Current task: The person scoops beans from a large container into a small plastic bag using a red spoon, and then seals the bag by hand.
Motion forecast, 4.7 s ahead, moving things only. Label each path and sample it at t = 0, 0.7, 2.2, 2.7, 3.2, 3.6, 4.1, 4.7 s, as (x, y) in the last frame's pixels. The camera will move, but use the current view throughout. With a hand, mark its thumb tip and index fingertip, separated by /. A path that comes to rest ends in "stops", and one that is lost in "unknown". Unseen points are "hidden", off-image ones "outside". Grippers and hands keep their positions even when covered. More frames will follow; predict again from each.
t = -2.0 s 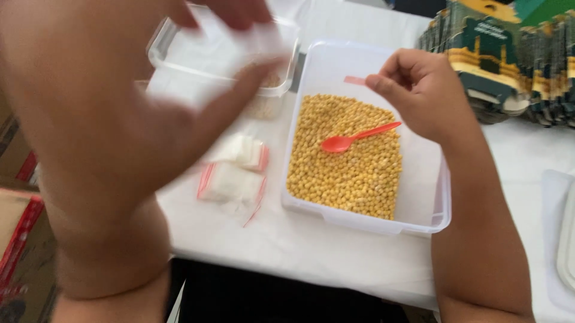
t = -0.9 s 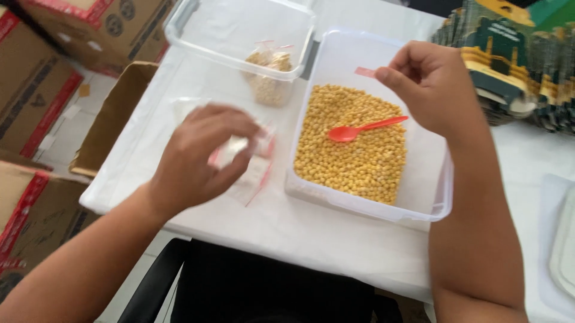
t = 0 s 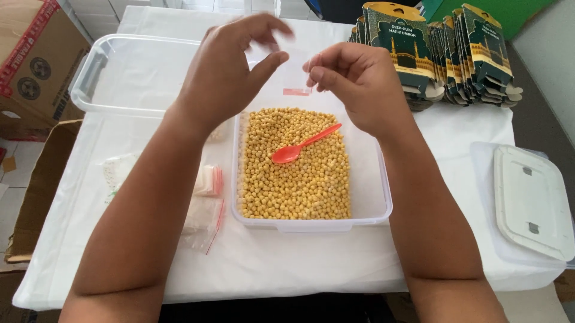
red plastic spoon: (303, 145) (303, 145) (303, 145) (303, 145) (303, 145) (303, 145) (303, 145) (305, 158)
small clear zip bag: (310, 81) (310, 86) (308, 87) (324, 77) (322, 79) (323, 88) (310, 72) (299, 64)
left hand: (285, 55)/(287, 41) (319, 84)/(290, 103) (315, 91)/(303, 88) (324, 91)/(323, 66) (330, 96)/(329, 64) (328, 99)/(334, 71) (317, 82)/(318, 53) (312, 76)/(312, 46)
right hand: (310, 72)/(309, 70) (302, 86)/(313, 98) (318, 88)/(321, 98) (314, 74)/(337, 91) (320, 75)/(340, 94) (325, 83)/(349, 100) (320, 76)/(332, 100) (316, 146)/(322, 154)

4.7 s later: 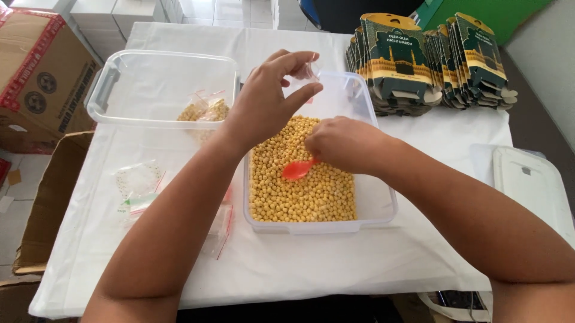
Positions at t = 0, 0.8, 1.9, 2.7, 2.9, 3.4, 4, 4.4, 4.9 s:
red plastic spoon: (311, 164) (299, 174) (308, 171) (371, 120) (372, 115) (366, 106) (356, 111) (346, 112) (375, 90)
small clear zip bag: (305, 74) (306, 79) (309, 80) (310, 110) (311, 112) (314, 119) (314, 120) (311, 119) (310, 105)
left hand: (319, 86)/(317, 58) (320, 89)/(319, 63) (322, 91)/(319, 66) (316, 123)/(321, 100) (318, 124)/(322, 100) (325, 131)/(326, 109) (329, 133)/(330, 112) (331, 131)/(327, 120) (327, 109)/(326, 98)
right hand: (322, 152)/(328, 159) (307, 168)/(314, 173) (316, 165)/(331, 169) (380, 118)/(391, 123) (378, 111)/(391, 117) (376, 101)/(385, 106) (367, 107)/(378, 114) (361, 104)/(371, 108) (398, 89)/(406, 97)

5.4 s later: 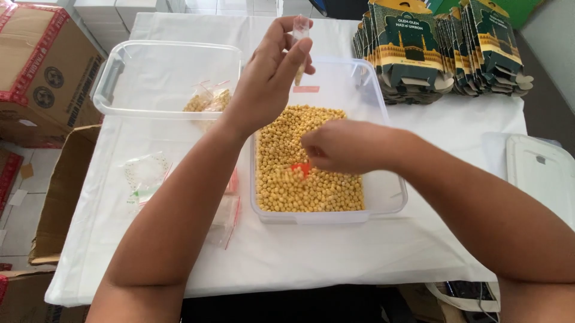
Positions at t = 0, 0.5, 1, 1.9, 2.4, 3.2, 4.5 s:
red plastic spoon: (308, 167) (359, 114) (392, 80) (375, 85) (371, 103) (325, 145) (371, 73)
small clear zip bag: (300, 52) (319, 79) (325, 94) (324, 98) (314, 77) (312, 72) (321, 95)
left hand: (306, 43)/(311, 28) (335, 87)/(331, 66) (339, 111)/(336, 84) (339, 114)/(334, 89) (328, 82)/(321, 69) (328, 79)/(323, 60) (336, 111)/(328, 84)
right hand: (314, 159)/(326, 163) (364, 112)/(375, 121) (403, 76)/(416, 84) (386, 79)/(403, 85) (384, 96)/(396, 97) (331, 139)/(346, 143) (391, 62)/(405, 71)

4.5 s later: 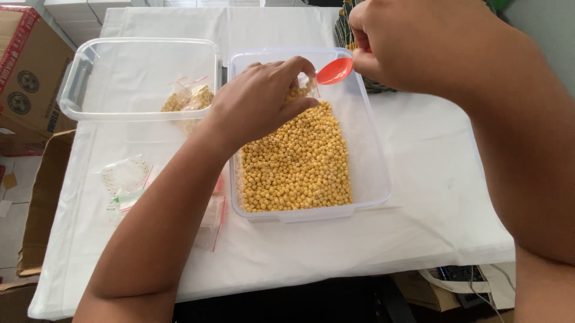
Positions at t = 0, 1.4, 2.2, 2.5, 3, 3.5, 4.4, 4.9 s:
red plastic spoon: (350, 63) (333, 113) (357, 49) (303, 127) (289, 128) stops
small clear zip bag: (302, 88) (295, 78) (291, 74) (287, 77) (286, 79) (297, 73) (300, 70) (301, 76)
left hand: (318, 103)/(309, 75) (312, 86)/(305, 63) (306, 76)/(295, 63) (304, 66)/(288, 58) (310, 81)/(281, 73) (299, 55)/(294, 62) (297, 46)/(289, 60) (300, 51)/(290, 67)
right hand: (371, 49)/(386, 58) (339, 108)/(350, 115) (371, 48)/(386, 58) (316, 122)/(323, 125) (291, 80)/(299, 80) (311, 47)/(318, 51) (310, 47)/(316, 53) (301, 52)/(312, 58)

